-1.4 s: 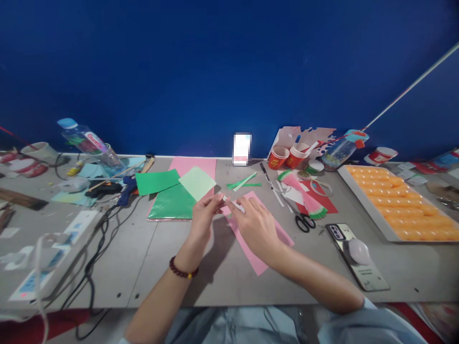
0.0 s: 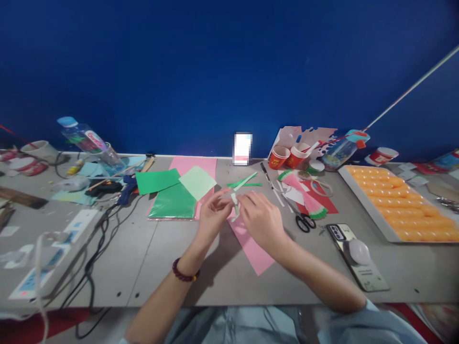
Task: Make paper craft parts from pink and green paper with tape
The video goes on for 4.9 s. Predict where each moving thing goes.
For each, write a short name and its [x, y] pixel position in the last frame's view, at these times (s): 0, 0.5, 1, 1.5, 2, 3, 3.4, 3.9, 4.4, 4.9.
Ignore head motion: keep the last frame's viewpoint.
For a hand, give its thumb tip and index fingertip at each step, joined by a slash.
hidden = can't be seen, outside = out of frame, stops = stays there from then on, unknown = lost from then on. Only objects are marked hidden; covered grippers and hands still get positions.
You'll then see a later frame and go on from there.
light green paper strip: [235, 201] [239, 202] [241, 203] [243, 203] [245, 203] [247, 203] stops
left hand: [236, 204]/[231, 190] [237, 207]/[235, 191] [239, 209]/[239, 192] [241, 211]/[242, 194] [242, 212]/[243, 196] [245, 214]/[245, 197] stops
right hand: [244, 204]/[237, 201] [247, 201]/[240, 198] [249, 200]/[241, 196] [252, 200]/[243, 197] [253, 198]/[243, 194] [255, 195]/[246, 191] [255, 194]/[246, 190] [256, 193]/[247, 191] stops

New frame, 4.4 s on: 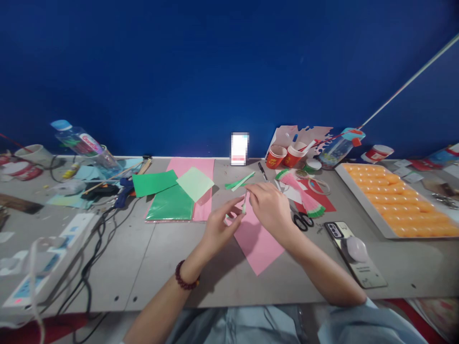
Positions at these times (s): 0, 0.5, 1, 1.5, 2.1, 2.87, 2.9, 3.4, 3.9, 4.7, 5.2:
light green paper strip: [245, 203] [246, 203] [246, 203] [236, 203] [234, 198] [234, 203] [234, 203] [235, 206] [234, 210] stops
left hand: [243, 215]/[244, 197] [244, 216]/[246, 198] [244, 216]/[244, 196] [235, 204]/[236, 193] [229, 200]/[231, 196] [232, 204]/[229, 194] [231, 203]/[229, 194] [227, 201]/[224, 189] [227, 202]/[223, 192] stops
right hand: [254, 192]/[245, 190] [255, 192]/[246, 189] [255, 192]/[247, 189] [252, 197]/[243, 193] [251, 197]/[242, 191] [249, 200]/[241, 193] [249, 200]/[241, 193] [250, 214]/[244, 209] [247, 220]/[241, 216] stops

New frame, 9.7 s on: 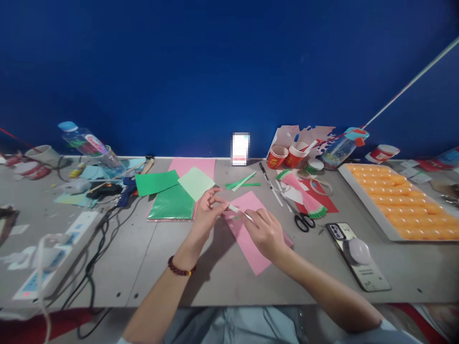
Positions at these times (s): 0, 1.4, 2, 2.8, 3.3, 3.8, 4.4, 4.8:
left hand: [230, 202]/[222, 190] [230, 203]/[224, 195] [229, 203]/[223, 195] [230, 202]/[232, 194] [239, 207]/[243, 208] [240, 208]/[240, 214] [234, 204]/[235, 208] [233, 204]/[234, 209]

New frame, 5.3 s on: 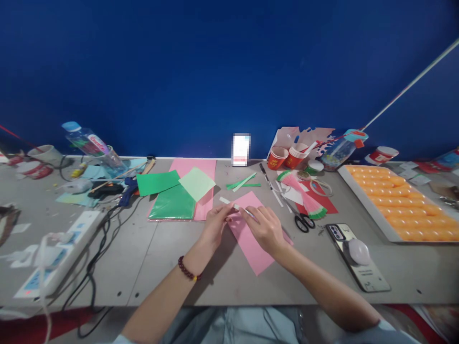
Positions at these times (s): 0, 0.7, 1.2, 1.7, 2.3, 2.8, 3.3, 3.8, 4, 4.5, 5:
white tape roll: [255, 221] [255, 221] [256, 221] [256, 231] [257, 245] [255, 245] [253, 246] [250, 244] [249, 242] [249, 241] [244, 240]
left hand: [235, 204]/[237, 208] [235, 204]/[234, 211] [233, 202]/[232, 208] [233, 202]/[232, 207] [239, 207]/[236, 208] [235, 204]/[231, 213] [237, 204]/[235, 211] [238, 207]/[235, 213] stops
right hand: [248, 215]/[240, 210] [248, 215]/[240, 208] [250, 215]/[240, 208] [246, 214]/[239, 209] [245, 214]/[239, 213] [244, 214]/[235, 215] [243, 214]/[235, 215] [242, 213]/[237, 217] [242, 212]/[238, 217] [243, 211]/[238, 217] [241, 213]/[235, 220]

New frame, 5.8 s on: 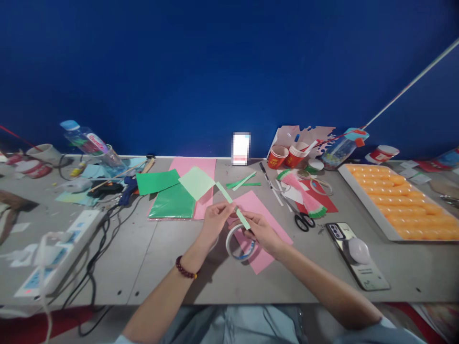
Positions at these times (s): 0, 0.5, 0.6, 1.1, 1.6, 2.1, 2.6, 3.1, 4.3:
right hand: [239, 215]/[230, 217] [241, 213]/[232, 219] [241, 213]/[233, 220] [239, 215]/[237, 227] [243, 212]/[238, 223] [250, 212]/[243, 201] [247, 215]/[243, 213] stops

